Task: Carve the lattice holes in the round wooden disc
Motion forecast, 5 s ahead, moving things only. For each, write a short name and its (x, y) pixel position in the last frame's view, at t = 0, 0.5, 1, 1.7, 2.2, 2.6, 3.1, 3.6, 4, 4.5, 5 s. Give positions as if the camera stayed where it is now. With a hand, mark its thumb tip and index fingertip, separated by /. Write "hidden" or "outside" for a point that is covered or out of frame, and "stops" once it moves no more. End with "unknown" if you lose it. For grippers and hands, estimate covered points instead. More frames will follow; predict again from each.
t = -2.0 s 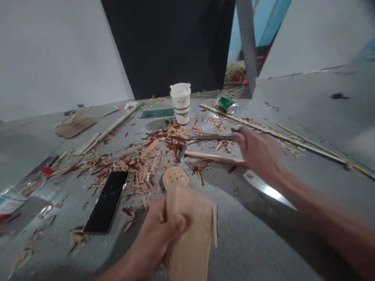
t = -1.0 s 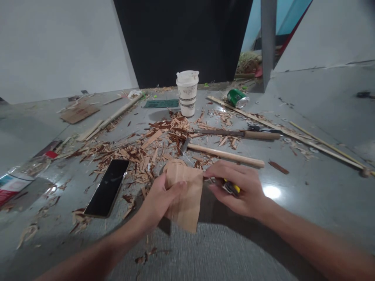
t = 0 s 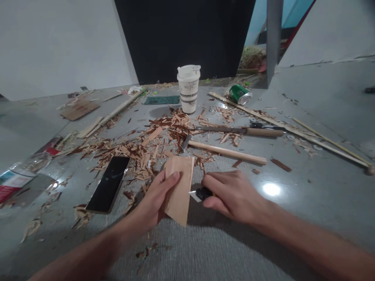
rectangular wooden block: (179, 190) (182, 194) (178, 184) (177, 181) (177, 182) (179, 189) (175, 182) (179, 182) (184, 185) (187, 191) (190, 200)
yellow utility knife: (208, 194) (208, 195) (206, 177) (209, 164) (215, 170) (218, 172) (223, 172) (222, 185) (219, 185) (222, 186) (232, 190)
left hand: (182, 170)/(181, 170) (187, 174)/(187, 178) (182, 168)/(180, 172) (181, 166)/(177, 164) (181, 170)/(173, 162) (182, 171)/(179, 169) (179, 167)/(176, 167) (181, 172)/(172, 164) (185, 178)/(178, 167) (192, 182)/(185, 170) (196, 189)/(191, 178)
right hand: (201, 209)/(209, 197) (200, 212)/(211, 191) (196, 190)/(208, 174) (197, 173)/(210, 164) (198, 179)/(213, 167) (206, 176)/(215, 168) (210, 181)/(223, 171) (202, 189)/(210, 186) (198, 189)/(215, 198) (206, 200)/(224, 202) (218, 216)/(225, 211)

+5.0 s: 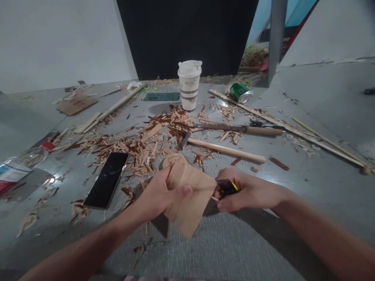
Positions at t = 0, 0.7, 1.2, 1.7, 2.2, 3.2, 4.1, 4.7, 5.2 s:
rectangular wooden block: (189, 197) (178, 191) (177, 189) (177, 190) (176, 187) (201, 227) (153, 135) (160, 138) (160, 138)
yellow utility knife: (231, 187) (222, 164) (210, 179) (213, 176) (211, 169) (269, 116) (219, 162) (233, 162) (233, 162)
round wooden lattice disc: (174, 163) (174, 163) (174, 163) (174, 163) (174, 163) (174, 163) (174, 163) (176, 168) (180, 191)
small wooden-handled chisel: hidden hidden hidden hidden (335, 195) (335, 195) (335, 195) (335, 195) (310, 179)
left hand: (195, 185)/(189, 175) (186, 172)/(183, 172) (183, 170)/(181, 172) (187, 172)/(185, 174) (181, 167)/(180, 170) (202, 212)/(200, 195) (152, 143)/(151, 140) (184, 181)/(182, 157) (184, 210)/(193, 171)
right hand: (216, 212)/(223, 207) (212, 168)/(211, 167) (204, 183)/(209, 183) (205, 181)/(213, 177) (203, 173)/(211, 171) (258, 121)/(258, 133) (211, 162)/(215, 160) (279, 157)/(303, 159) (310, 183)/(319, 180)

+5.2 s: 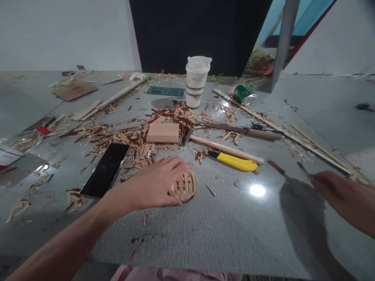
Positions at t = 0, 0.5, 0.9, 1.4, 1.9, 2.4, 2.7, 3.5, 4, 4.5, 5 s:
round wooden lattice disc: (182, 186) (178, 183) (177, 180) (179, 182) stops
small wooden-handled chisel: (313, 180) (201, 166) (174, 150) (180, 155) (183, 158) (184, 161) (182, 159) (182, 161) stops
left hand: (184, 204)/(195, 167) (186, 178)/(191, 169) (184, 165)/(182, 160) (188, 167)/(186, 165) (191, 171)/(188, 168) (193, 173)/(189, 173) (189, 172)/(186, 171) stops
right hand: (304, 186)/(312, 184) (194, 170)/(202, 169) (197, 184)/(191, 176) (193, 187)/(189, 177) stops

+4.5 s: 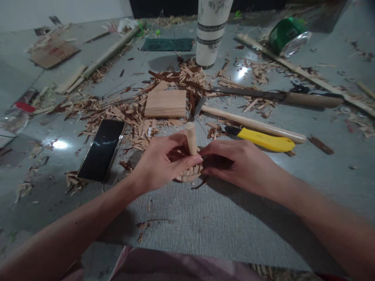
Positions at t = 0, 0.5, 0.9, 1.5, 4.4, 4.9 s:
small wooden-handled chisel: (192, 144) (190, 143) (191, 143) (197, 154) (198, 153) (200, 154)
wooden-handled hammer: (250, 123) (250, 123) (250, 123) (243, 120) hidden (239, 126)
left hand: (201, 159)/(197, 157) (201, 158)/(196, 156) (200, 159)/(196, 156) (205, 166)/(199, 167) (203, 165)/(195, 167) (206, 170)/(199, 169)
right hand: (203, 168)/(200, 162) (203, 168)/(200, 162) (203, 169)/(200, 162) (253, 122)/(252, 121) unknown

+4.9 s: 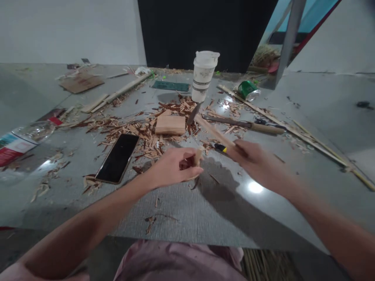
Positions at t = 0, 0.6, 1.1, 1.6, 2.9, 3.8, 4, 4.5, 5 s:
small wooden-handled chisel: (197, 158) (190, 158) (185, 152) stops
wooden-handled hammer: (221, 140) (188, 141) stops
left hand: (202, 169)/(197, 170) (196, 166)/(194, 168) (196, 162)/(191, 162) (195, 163)/(190, 165) stops
right hand: (229, 150)/(243, 159) (194, 163)/(204, 166) (193, 162)/(203, 166) (194, 162)/(200, 165) stops

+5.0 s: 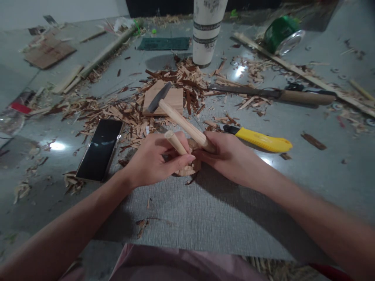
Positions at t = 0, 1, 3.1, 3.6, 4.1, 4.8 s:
small wooden-handled chisel: (178, 145) (177, 145) (188, 151) (189, 151) (188, 150) (183, 149)
left hand: (192, 156)/(188, 162) (192, 156)/(189, 162) (198, 162)/(189, 169) (197, 161)/(191, 167) (198, 160)/(191, 165) (198, 157)/(191, 165)

